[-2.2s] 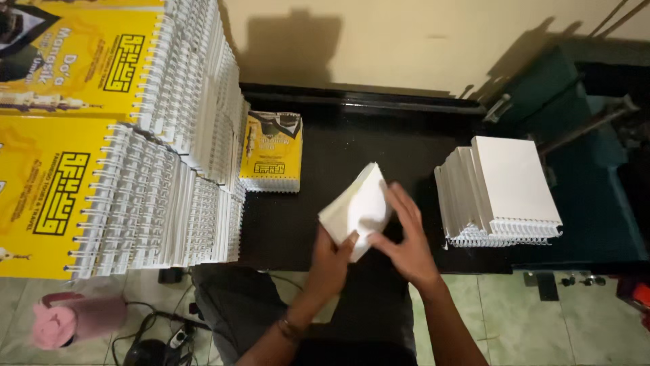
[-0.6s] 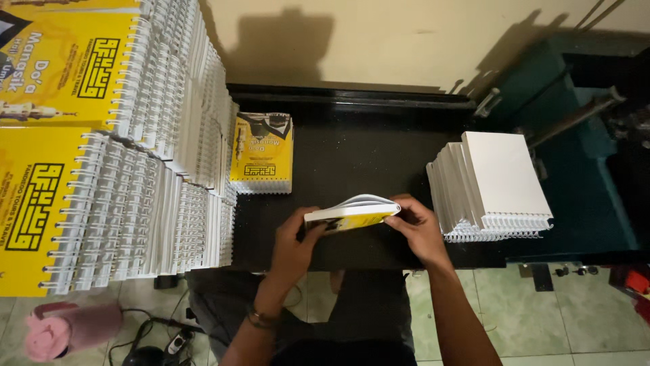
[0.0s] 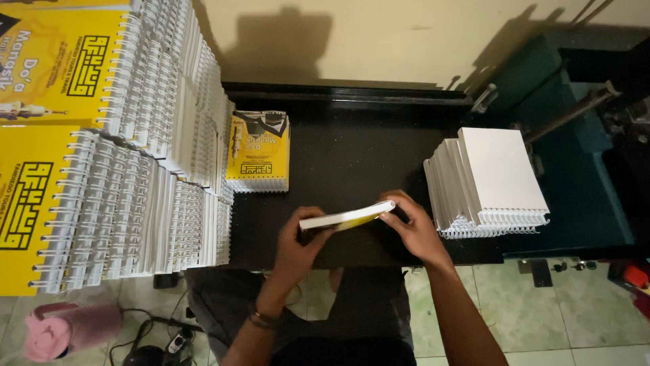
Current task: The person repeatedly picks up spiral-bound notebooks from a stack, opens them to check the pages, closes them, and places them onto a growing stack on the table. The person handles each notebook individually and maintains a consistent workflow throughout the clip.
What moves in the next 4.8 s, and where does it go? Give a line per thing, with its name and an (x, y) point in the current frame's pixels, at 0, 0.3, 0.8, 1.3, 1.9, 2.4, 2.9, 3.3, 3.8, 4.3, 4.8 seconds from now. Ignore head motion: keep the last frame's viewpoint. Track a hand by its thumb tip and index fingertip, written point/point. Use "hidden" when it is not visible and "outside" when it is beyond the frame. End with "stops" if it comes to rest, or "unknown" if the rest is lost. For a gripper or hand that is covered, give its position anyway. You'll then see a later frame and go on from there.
yellow spiral notebook with white pages: (347, 217) (347, 214) (349, 215) (350, 218) (354, 209) (273, 135) (255, 136) stops
left hand: (330, 229)/(322, 215) (327, 225)/(320, 214) (322, 227)/(322, 214) (324, 230)/(324, 219) (310, 219)/(290, 191) (238, 188)/(233, 177) (260, 200)/(239, 183) (265, 196)/(239, 180) (281, 215)/(274, 197) (324, 223)/(333, 213) (328, 224)/(336, 215)
right hand: (380, 214)/(378, 207) (380, 215)/(378, 205) (389, 215)/(397, 174) (383, 214)/(380, 207) (373, 205)/(372, 194) (289, 148)/(289, 135) (271, 144)/(276, 133) (276, 142)/(281, 130) (291, 145)/(297, 124) (513, 224)/(518, 208) (553, 213)/(550, 203)

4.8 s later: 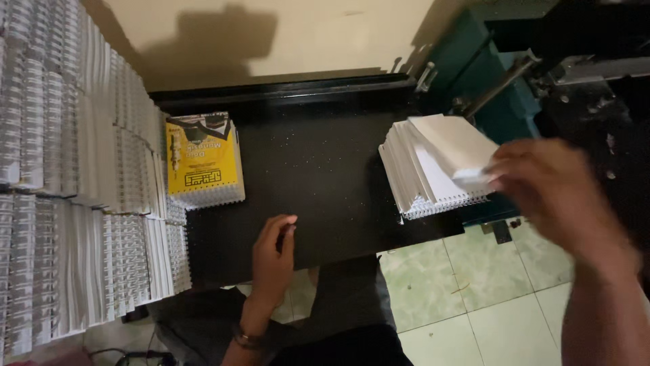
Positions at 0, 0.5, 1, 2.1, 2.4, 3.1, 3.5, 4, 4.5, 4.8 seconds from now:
yellow spiral notebook with white pages: (459, 150) (357, 210) (299, 229) (316, 232) (318, 221) (317, 197) (316, 196) (304, 131) stops
left hand: (290, 229)/(298, 218) (256, 239)/(261, 228) (299, 236)/(283, 209) (308, 236)/(306, 220) (306, 230)/(297, 210) (308, 231)/(281, 202) (315, 236)/(286, 192) (306, 166)/(279, 133) (304, 161)/(271, 127) (303, 160)/(270, 127)
right hand: (497, 185)/(493, 176) (399, 230)/(386, 217) (301, 230)/(299, 216) (334, 233)/(324, 214) (330, 216)/(322, 198) (349, 200)/(360, 182) (330, 243)/(348, 195) (312, 169)/(330, 132) (311, 162)/(329, 129) (313, 162)/(330, 131)

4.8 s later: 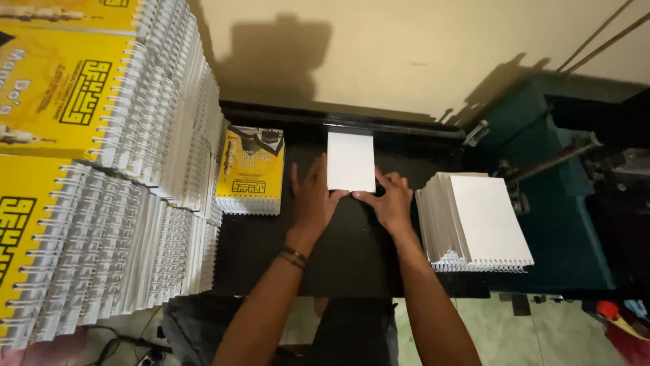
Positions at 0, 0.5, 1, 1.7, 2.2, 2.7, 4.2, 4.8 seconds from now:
yellow spiral notebook with white pages: (351, 162) (351, 162) (352, 162) (353, 161) (354, 162) (353, 162) (350, 210) (364, 236)
left hand: (347, 191)/(323, 154) (348, 192)/(325, 159) (348, 191)/(326, 159) (350, 190)/(327, 158) (349, 190)/(328, 158) (349, 192)/(327, 159) (342, 218)/(317, 191) (348, 265)/(329, 236)
right hand: (354, 195)/(376, 168) (354, 193)/(375, 167) (355, 194)/(376, 167) (356, 193)/(376, 168) (357, 194)/(376, 168) (356, 195)/(375, 169) (369, 214)/(379, 205) (380, 246)/(385, 235)

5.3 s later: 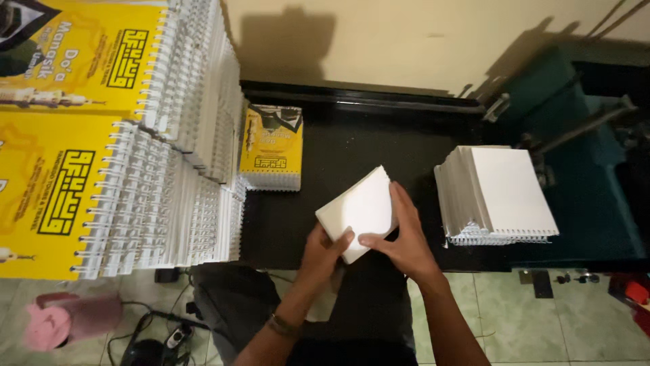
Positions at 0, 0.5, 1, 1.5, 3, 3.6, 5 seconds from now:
yellow spiral notebook with white pages: (357, 212) (335, 217) (350, 221) (354, 216) (281, 127) (260, 138) (271, 137)
left hand: (351, 232)/(344, 212) (329, 246)/(314, 218) (336, 235)/(289, 192) (326, 231)/(328, 219) (274, 194)/(266, 175) (274, 195)/(256, 181) (328, 216)/(333, 206)
right hand: (362, 238)/(394, 186) (440, 195)/(442, 186) (377, 236)/(382, 210) (385, 223)/(391, 212) (304, 131)/(307, 114) (283, 134)/(289, 124) (475, 222)/(471, 206)

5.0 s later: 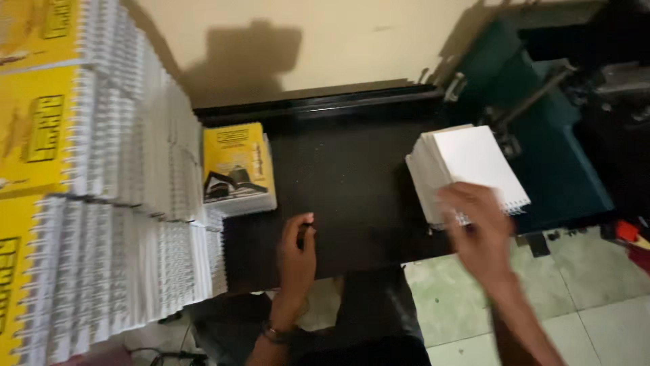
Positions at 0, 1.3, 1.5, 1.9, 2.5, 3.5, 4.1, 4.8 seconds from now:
yellow spiral notebook with white pages: (479, 166) (506, 209) (384, 248) (346, 231) (354, 216) (342, 208) (337, 142) (335, 142)
left hand: (309, 228)/(312, 217) (314, 239)/(319, 224) (349, 261)/(340, 216) (344, 240)/(340, 222) (335, 236)/(323, 217) (345, 252)/(310, 207) (338, 172)/(310, 140) (335, 171)/(309, 141)
right hand: (447, 210)/(440, 195) (527, 191)/(523, 194) (423, 243)/(414, 234) (361, 237)/(352, 218) (359, 194)/(350, 183) (357, 254)/(377, 210) (345, 174)/(362, 141) (347, 172)/(362, 144)

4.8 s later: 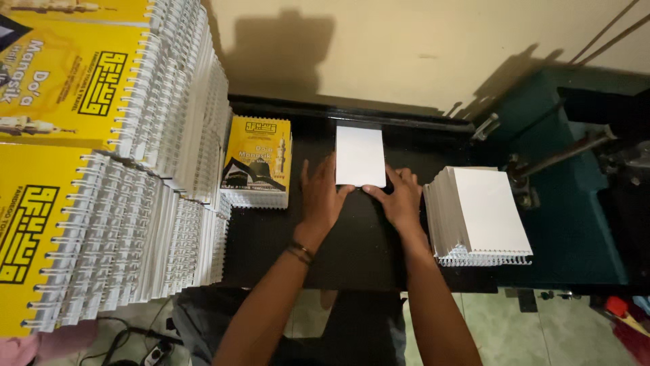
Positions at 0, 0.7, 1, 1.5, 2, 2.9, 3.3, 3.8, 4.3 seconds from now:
yellow spiral notebook with white pages: (360, 156) (361, 153) (362, 153) (363, 154) (365, 154) (364, 153) (364, 155) (365, 153) (363, 201)
left hand: (353, 185)/(334, 150) (355, 183)/(335, 152) (354, 184)/(335, 152) (355, 183)/(336, 153) (356, 184)/(337, 155) (357, 182)/(338, 154) (356, 182)/(338, 154) (359, 184)/(339, 155) (345, 206)/(323, 183)
right hand: (364, 188)/(384, 163) (364, 187)/(384, 159) (365, 186)/(385, 160) (366, 185)/(385, 160) (366, 186)/(386, 158) (366, 185)/(386, 159) (366, 185)/(386, 160) (367, 185)/(387, 160) (383, 204)/(389, 199)

